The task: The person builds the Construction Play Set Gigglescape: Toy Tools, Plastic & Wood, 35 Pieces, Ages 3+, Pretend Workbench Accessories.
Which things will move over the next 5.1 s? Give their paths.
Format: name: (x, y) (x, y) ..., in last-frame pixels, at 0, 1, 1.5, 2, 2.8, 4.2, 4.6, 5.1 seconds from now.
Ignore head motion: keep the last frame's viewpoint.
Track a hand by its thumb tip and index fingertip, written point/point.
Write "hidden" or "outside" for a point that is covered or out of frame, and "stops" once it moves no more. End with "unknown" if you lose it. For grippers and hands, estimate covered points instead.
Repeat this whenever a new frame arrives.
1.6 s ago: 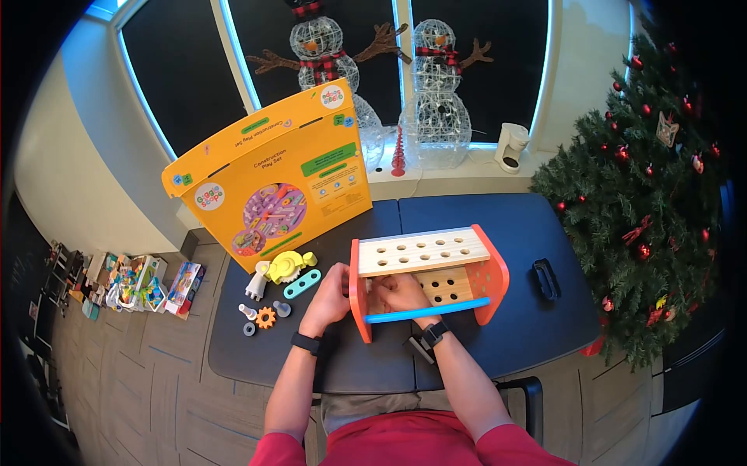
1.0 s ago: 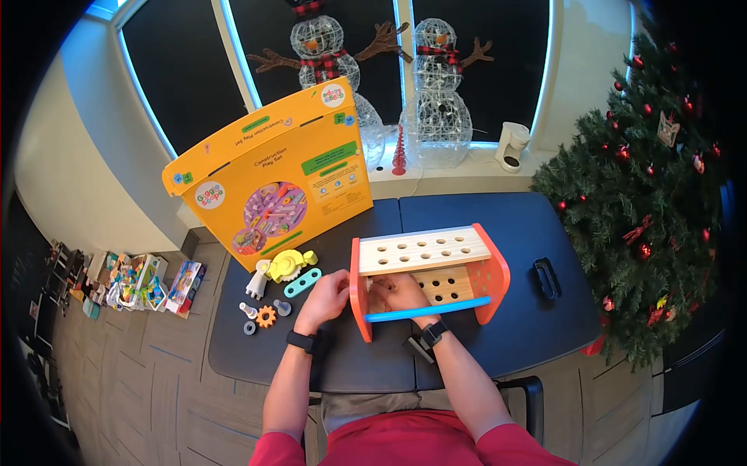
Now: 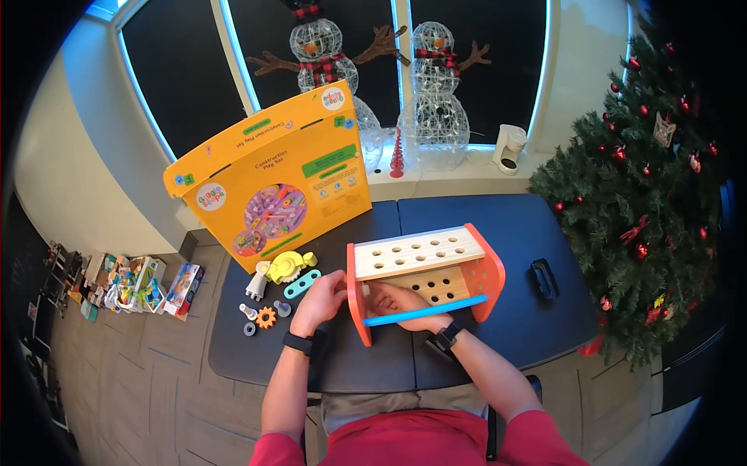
gray toy bolt: (281, 309) (281, 309) (281, 309) (281, 309) (319, 275) (431, 229) (430, 239) (430, 242)
left hand: (349, 290)/(350, 282) (320, 297)/(317, 288) (278, 295)/(275, 292) (262, 311)/(257, 296) (300, 284)/(297, 272) (355, 291)/(348, 259) (351, 289)/(346, 257) (283, 290)/(276, 280)
right hand: (376, 307)/(367, 286) (559, 268)/(555, 266) (566, 271)/(565, 274) (524, 330)/(523, 312) (454, 288)/(451, 266) (441, 221)/(431, 214) (438, 234)/(428, 228) (439, 239)/(426, 235)

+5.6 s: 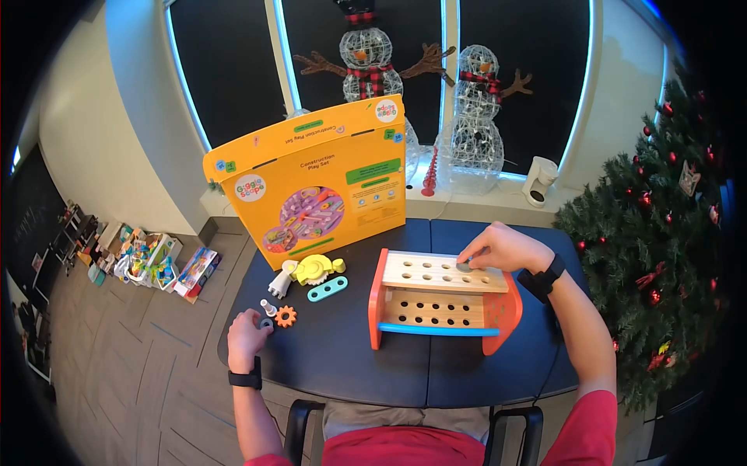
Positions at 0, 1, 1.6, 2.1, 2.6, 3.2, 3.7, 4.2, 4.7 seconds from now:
gray toy nut: (266, 324) (266, 324) (266, 326) (264, 326) (257, 326) (348, 348) (441, 326) (448, 298) hidden
left hand: (270, 328)/(257, 316) (273, 329)/(263, 317) (270, 330)/(262, 317) (268, 330)/(263, 317) (263, 328)/(256, 317) (350, 356)/(343, 335) (440, 333)/(443, 313) (454, 299)/(453, 288) (457, 286)/(460, 283)

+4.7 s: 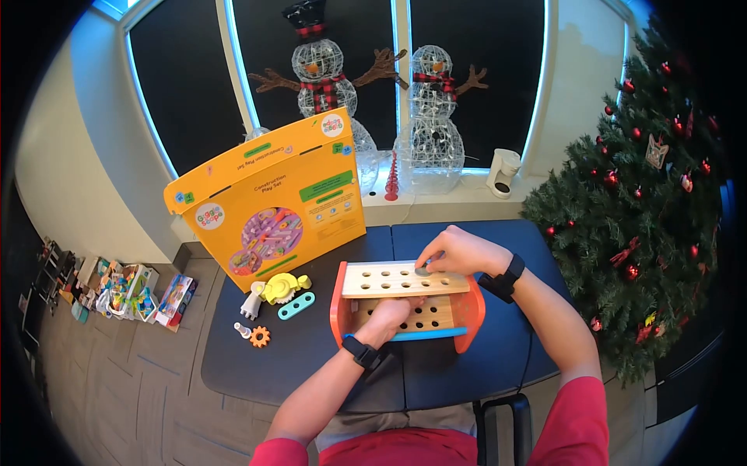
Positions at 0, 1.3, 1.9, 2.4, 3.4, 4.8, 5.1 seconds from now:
left hand: (421, 289)/(425, 286) (407, 281)/(418, 277) (398, 275)/(411, 270) (395, 277)/(404, 273) (400, 276)/(407, 271) (398, 274)/(410, 270) (403, 275)/(420, 273)

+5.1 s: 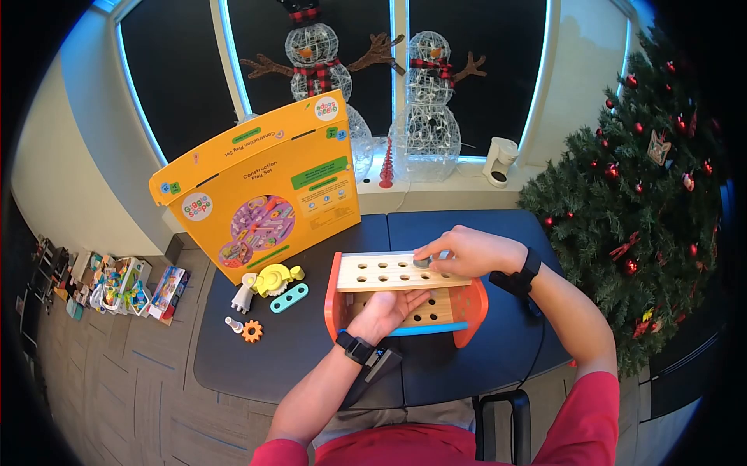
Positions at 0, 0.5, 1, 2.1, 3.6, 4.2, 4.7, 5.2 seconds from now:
left hand: (400, 266)/(418, 264) (394, 265)/(406, 260) (401, 266)/(417, 263) (407, 273)/(415, 263) (416, 281)/(414, 266) (418, 281)/(418, 269) stops

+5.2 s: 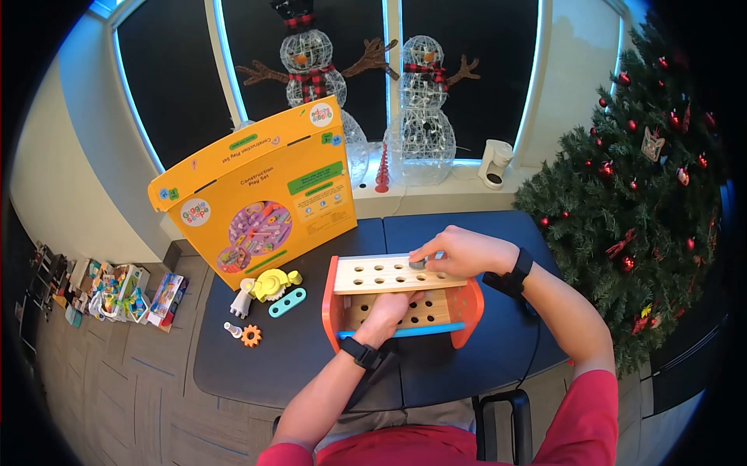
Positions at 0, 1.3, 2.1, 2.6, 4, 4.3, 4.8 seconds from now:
gray toy bolt: (417, 263) (418, 264) (418, 265) (418, 266) (430, 331) stops
left hand: (415, 279)/(419, 269) (406, 320)/(405, 305) (317, 286)/(331, 291) (319, 288)/(337, 293) (346, 358)/(347, 332) (345, 358)/(343, 327) (289, 316)/(281, 303)
right hand: (430, 263)/(413, 258) (466, 255)/(466, 244) (479, 280)/(460, 284) (478, 281)/(459, 290) (467, 344)/(459, 316) (467, 344)/(459, 314) (488, 329)/(485, 303)

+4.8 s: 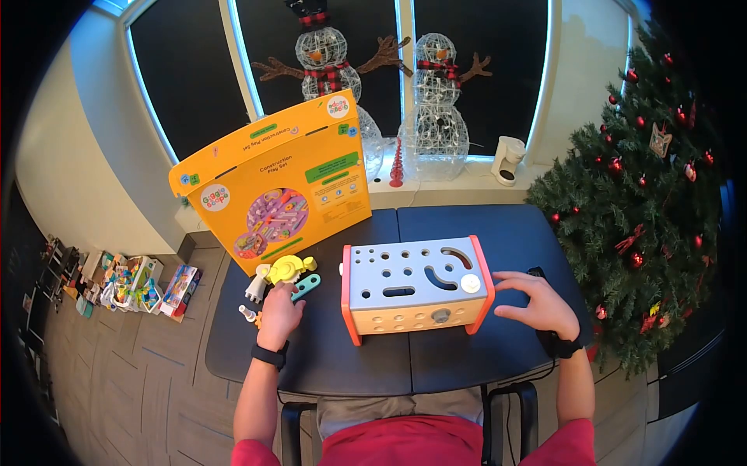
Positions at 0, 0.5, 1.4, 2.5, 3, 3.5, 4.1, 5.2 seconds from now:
teal three-hole strip: (303, 288) (300, 291) (350, 269) (387, 292) stops
yellow toy saw with white handle: (284, 271) (284, 271) (284, 271) (284, 271) (284, 271) (284, 271) (282, 271) (299, 215)
left hand: (303, 301)/(296, 288) (293, 306)/(286, 299) (324, 287)/(317, 279) (362, 305)/(357, 280) (363, 304)/(359, 277) (288, 257)/(279, 242) (258, 283)/(251, 279) (281, 241)/(270, 206)
right hand: (498, 314)/(495, 288) (508, 289)/(506, 278) (438, 293)/(438, 274) (416, 303)/(416, 291) (416, 303)/(416, 291) (438, 291)/(437, 272) (476, 284)/(477, 268) (484, 288)/(483, 266)

